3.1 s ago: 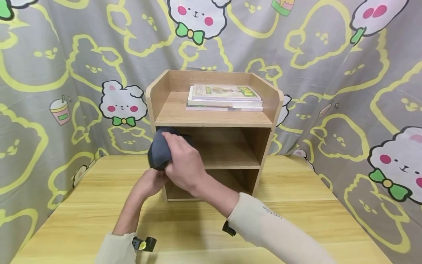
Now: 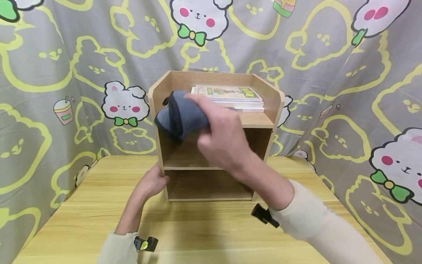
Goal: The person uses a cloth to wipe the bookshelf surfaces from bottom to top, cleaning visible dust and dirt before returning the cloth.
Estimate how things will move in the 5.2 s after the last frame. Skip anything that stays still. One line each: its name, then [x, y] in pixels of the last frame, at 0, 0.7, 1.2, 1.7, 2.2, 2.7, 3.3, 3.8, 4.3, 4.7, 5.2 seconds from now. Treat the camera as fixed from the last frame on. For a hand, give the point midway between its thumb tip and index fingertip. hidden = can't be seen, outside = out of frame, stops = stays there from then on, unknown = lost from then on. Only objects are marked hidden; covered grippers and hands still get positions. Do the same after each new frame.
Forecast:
dark blue-gray cleaning cloth: [183, 116] [217, 116] [221, 120] [236, 120] [236, 120] [231, 120] [197, 120] [181, 120] [177, 121] [177, 122] [185, 122]
right hand: [196, 114] [222, 115] [228, 121] [246, 122] [244, 121] [232, 122] [197, 126] [174, 125] [170, 126] [172, 128] [184, 125]

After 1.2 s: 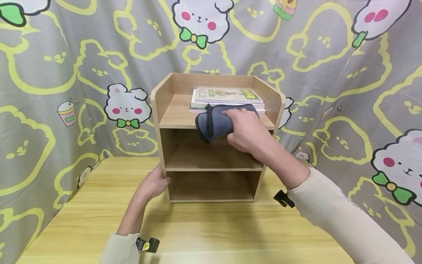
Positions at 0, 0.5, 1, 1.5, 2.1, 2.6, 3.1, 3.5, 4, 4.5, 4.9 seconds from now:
dark blue-gray cleaning cloth: [222, 121] [237, 122] [237, 121] [232, 121] [198, 121] [183, 121] [179, 122] [178, 123] [186, 123] [213, 123] [233, 122]
right hand: [229, 122] [247, 123] [245, 123] [233, 123] [198, 127] [176, 127] [172, 127] [173, 129] [185, 126] [215, 124] [237, 123]

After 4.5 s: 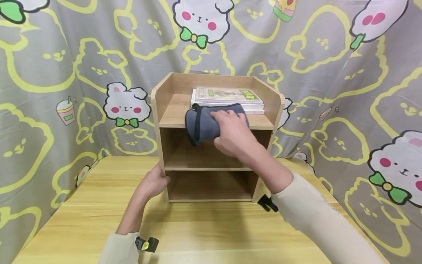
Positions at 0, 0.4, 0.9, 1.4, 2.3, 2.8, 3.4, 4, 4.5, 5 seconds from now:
dark blue-gray cleaning cloth: [213, 122] [233, 122] [238, 122] [238, 121] [216, 120] [189, 121] [183, 121] [190, 123] [219, 122] [238, 121]
right hand: [215, 124] [237, 123] [246, 123] [241, 122] [214, 124] [184, 127] [176, 126] [193, 124] [226, 123] [245, 122]

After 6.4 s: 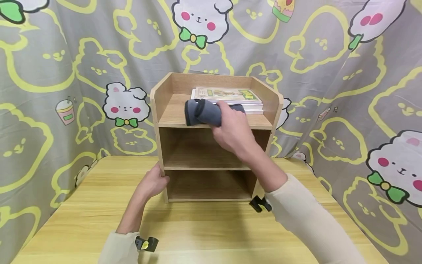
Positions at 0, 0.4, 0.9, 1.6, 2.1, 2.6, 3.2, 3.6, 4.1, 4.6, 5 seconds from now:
dark blue-gray cleaning cloth: [212, 113] [180, 118] [179, 119] [181, 124] stops
left hand: [166, 169] [168, 169] [167, 169] [168, 168] [169, 168] [168, 168] [168, 168] [168, 168] [168, 168] [168, 169] [167, 160]
right hand: [213, 116] [174, 122] [165, 129] [186, 105] [236, 114] [273, 130] [262, 156] [253, 164] [254, 170] stops

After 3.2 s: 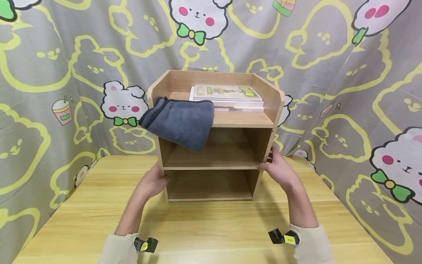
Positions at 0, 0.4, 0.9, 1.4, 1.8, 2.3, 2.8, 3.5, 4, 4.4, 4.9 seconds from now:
dark blue-gray cleaning cloth: [179, 122] [179, 122] [179, 122] [179, 122] [179, 122] [179, 122] [180, 123] [196, 114] [200, 119] [203, 117] [203, 114]
left hand: [168, 168] [168, 168] [168, 168] [167, 168] [166, 159] [163, 145] [176, 123] [181, 97] [189, 106] [200, 119] [203, 127]
right hand: [262, 155] [254, 163] [255, 169] stops

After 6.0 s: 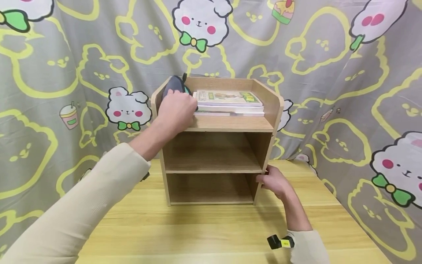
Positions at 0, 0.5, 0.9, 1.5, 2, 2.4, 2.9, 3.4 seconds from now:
dark blue-gray cleaning cloth: [175, 90] [181, 95] [181, 97] [183, 91] [183, 87] [184, 87] [183, 90] [181, 93]
left hand: [188, 108] [185, 114] [180, 116] [183, 104] [184, 100] [183, 99] [182, 100] [182, 110]

